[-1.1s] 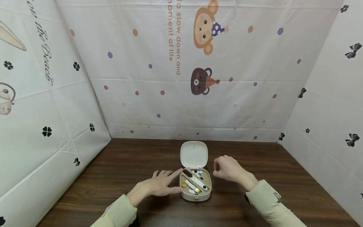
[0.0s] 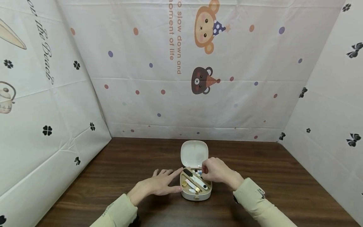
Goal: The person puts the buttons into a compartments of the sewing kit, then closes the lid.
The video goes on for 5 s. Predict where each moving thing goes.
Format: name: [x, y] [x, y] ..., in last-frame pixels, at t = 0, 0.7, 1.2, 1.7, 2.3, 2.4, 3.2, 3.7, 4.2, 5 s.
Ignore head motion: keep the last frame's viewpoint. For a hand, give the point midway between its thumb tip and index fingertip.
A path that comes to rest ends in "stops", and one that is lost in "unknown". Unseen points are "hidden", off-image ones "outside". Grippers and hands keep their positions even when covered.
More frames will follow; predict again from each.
right hand: [206, 176] [209, 175] [233, 171] [241, 176] [242, 177] [241, 176] [241, 177] [242, 178] [238, 177] [210, 173]

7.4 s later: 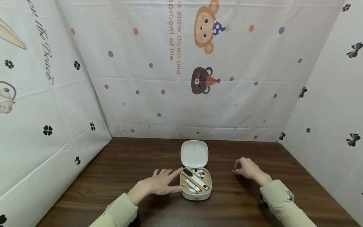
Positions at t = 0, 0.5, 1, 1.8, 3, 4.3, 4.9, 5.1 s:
right hand: [237, 174] [239, 175] [238, 174] [241, 176] [243, 178] stops

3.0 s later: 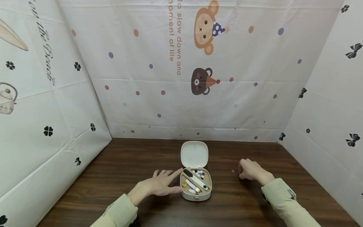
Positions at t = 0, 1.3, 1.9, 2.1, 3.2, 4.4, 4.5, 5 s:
right hand: [243, 178] [244, 179] [244, 179] [244, 179] [224, 175] [226, 170] [230, 170] [235, 173]

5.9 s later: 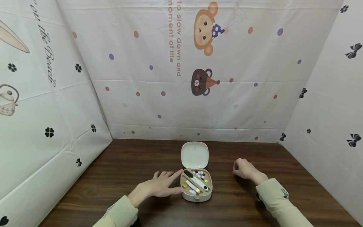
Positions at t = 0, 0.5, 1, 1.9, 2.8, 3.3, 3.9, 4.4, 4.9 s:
right hand: [237, 175] [237, 175] [237, 176] [238, 177] [219, 173] [210, 177] [216, 171] [216, 151] [214, 146]

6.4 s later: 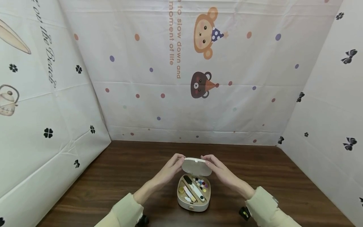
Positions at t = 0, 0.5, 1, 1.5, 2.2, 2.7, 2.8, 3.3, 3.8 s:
white sewing kit with hinged lid: [195, 187] [194, 183] [194, 178] stops
left hand: [186, 160] [187, 163] [189, 169] [190, 171] [194, 172] [195, 174] stops
right hand: [205, 162] [203, 165] [203, 172] [204, 176] stops

